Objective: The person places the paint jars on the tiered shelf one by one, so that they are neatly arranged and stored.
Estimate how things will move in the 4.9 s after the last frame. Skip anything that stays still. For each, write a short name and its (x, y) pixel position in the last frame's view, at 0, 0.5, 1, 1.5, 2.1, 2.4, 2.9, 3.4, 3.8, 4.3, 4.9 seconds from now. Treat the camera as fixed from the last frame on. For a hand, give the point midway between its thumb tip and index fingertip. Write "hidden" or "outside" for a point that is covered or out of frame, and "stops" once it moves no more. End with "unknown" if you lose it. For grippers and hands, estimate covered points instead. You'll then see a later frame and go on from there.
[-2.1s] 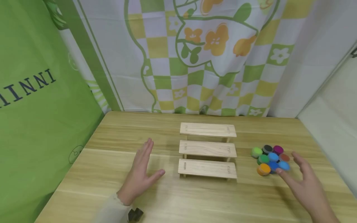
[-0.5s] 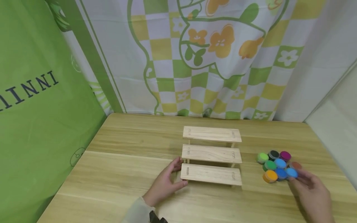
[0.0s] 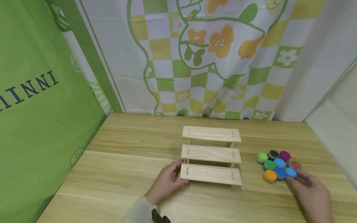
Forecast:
light blue paint jar: (290, 173) (290, 173) (293, 173) (296, 172) (291, 169) (287, 167) (277, 163) (270, 160) (263, 157) (256, 151) (240, 145)
right hand: (292, 172) (292, 172) (294, 171) (296, 171) (290, 168) (286, 166) (277, 163) (271, 160) (265, 158) (258, 151) (241, 144)

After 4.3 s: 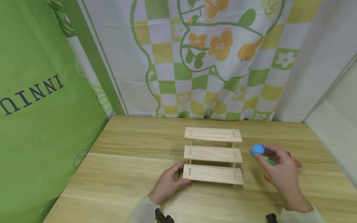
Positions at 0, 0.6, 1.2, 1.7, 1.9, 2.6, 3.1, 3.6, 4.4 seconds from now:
light blue paint jar: (257, 151) (241, 145) (231, 141) (226, 138) (223, 137) (210, 133) (202, 132) (196, 131) (191, 129)
right hand: (259, 150) (242, 144) (234, 140) (228, 138) (225, 137) (212, 133) (204, 132) (199, 131) (194, 129)

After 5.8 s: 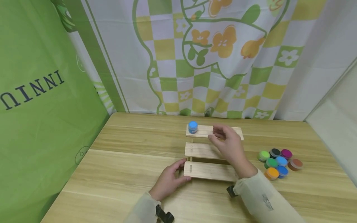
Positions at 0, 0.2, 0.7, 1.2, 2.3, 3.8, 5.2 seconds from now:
right hand: (213, 131) (216, 134) (224, 136) (232, 139) (268, 140) (299, 151) (297, 160)

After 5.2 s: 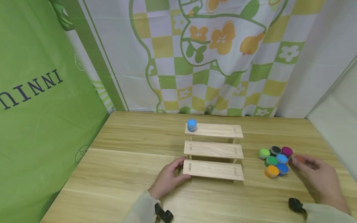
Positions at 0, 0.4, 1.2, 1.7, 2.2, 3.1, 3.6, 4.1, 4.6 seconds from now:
reddish-brown paint jar: (298, 160) (299, 158) (288, 150) (282, 147) (273, 145) (259, 142) (251, 138) (240, 133) (232, 129)
right hand: (298, 158) (302, 155) (285, 148) (282, 145) (272, 144) (260, 140) (252, 136) (241, 131) (232, 128)

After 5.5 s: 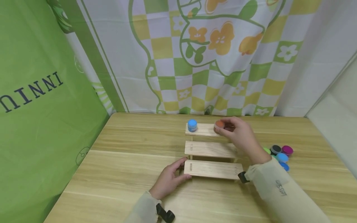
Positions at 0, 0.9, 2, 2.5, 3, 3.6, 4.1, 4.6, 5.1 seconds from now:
right hand: (219, 125) (215, 126) (230, 132) (242, 136) (250, 140) (261, 147) (272, 153) (281, 156) (283, 159)

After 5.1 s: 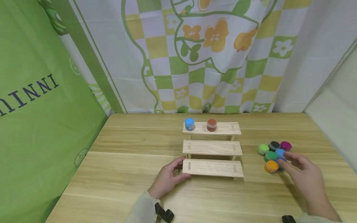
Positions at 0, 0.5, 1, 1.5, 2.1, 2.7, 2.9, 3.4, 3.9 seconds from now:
dark blue paint jar: (281, 164) (281, 164) (282, 163) (283, 163) (286, 160) (283, 159) (282, 159) (277, 156) (266, 150)
right hand: (281, 156) (282, 159) (281, 160) (282, 161) (285, 160) (281, 157) (280, 157) (276, 155) (267, 148)

